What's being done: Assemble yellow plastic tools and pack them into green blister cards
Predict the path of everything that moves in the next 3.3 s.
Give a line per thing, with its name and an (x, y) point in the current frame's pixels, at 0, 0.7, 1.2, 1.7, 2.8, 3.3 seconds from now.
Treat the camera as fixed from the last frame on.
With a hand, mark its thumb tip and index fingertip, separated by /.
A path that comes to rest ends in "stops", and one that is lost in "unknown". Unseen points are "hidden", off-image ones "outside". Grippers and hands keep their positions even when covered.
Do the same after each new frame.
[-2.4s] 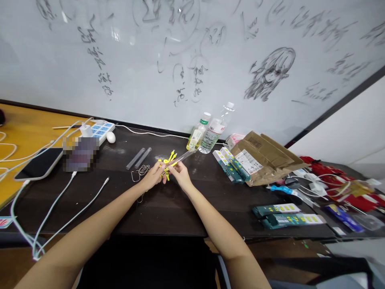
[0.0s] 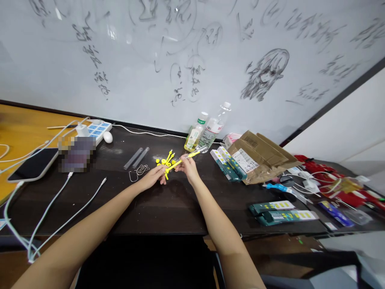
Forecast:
clear plastic tube: (194, 154) (194, 155) (186, 158) (182, 161) stops
left hand: (167, 169)/(170, 170) (168, 174)/(170, 176) (169, 174)/(167, 180) stops
right hand: (181, 156)/(182, 159) (180, 159)/(181, 159) (171, 169)/(170, 166) (173, 167)/(172, 166) (173, 165)/(177, 166) (172, 166)/(176, 166)

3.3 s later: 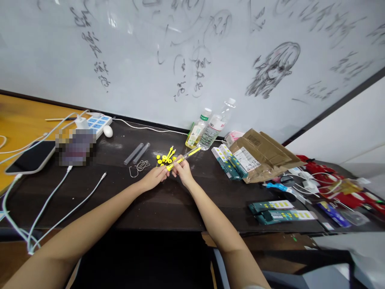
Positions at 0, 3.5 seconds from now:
long yellow plastic rod: (183, 158) (168, 156)
clear plastic tube: (183, 158) (165, 156)
left hand: (168, 169)/(168, 177) (149, 153)/(149, 164)
right hand: (173, 162)/(177, 163) (184, 155)/(183, 153)

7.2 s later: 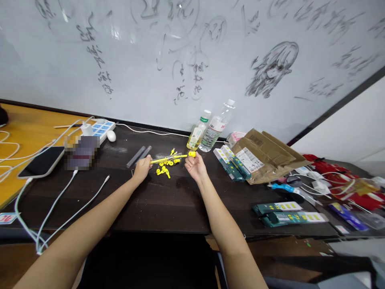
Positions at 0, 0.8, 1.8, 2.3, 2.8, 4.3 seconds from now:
yellow plastic sleeve: (192, 154) (187, 155) (185, 156) stops
right hand: (195, 150)/(192, 154) (191, 153)/(188, 154) (188, 156)/(187, 154) stops

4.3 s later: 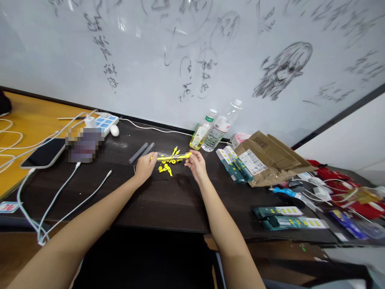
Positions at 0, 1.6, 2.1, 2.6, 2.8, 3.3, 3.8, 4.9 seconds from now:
yellow plastic sleeve: (187, 156) (183, 157) (184, 158) (183, 155) (186, 154) (183, 149) (183, 149) (187, 151)
left hand: (156, 154)/(154, 163) (153, 152)/(152, 162) (155, 153)/(152, 162) (155, 152)/(153, 162) (155, 151)/(153, 161) (156, 153)/(152, 163) (156, 153)/(153, 163) (164, 156)/(161, 165)
right hand: (190, 155)/(191, 152) (187, 155)/(184, 154) (190, 154)/(186, 152) (188, 155)/(188, 156) (194, 153)/(191, 154) (182, 163)/(180, 159) (189, 156)/(188, 149) (190, 154)/(190, 149)

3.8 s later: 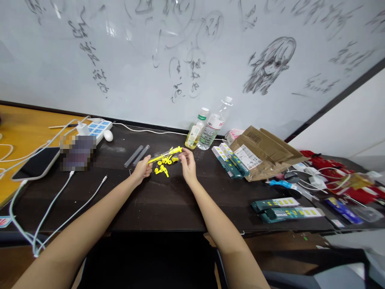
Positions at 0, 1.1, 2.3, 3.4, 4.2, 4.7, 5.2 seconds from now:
yellow plastic sleeve: (177, 149) (181, 152) (174, 142) (179, 147) (178, 149) (179, 150) (180, 151)
small yellow plastic cap: hidden hidden (162, 168) (162, 168) (186, 150) stops
left hand: (151, 155)/(148, 165) (159, 158)/(156, 167) (153, 152)/(152, 158) (156, 155)/(155, 161) stops
right hand: (183, 156)/(182, 149) (184, 154)/(184, 149) (174, 165)/(170, 163) (162, 169)/(163, 166) (188, 150)/(185, 152) stops

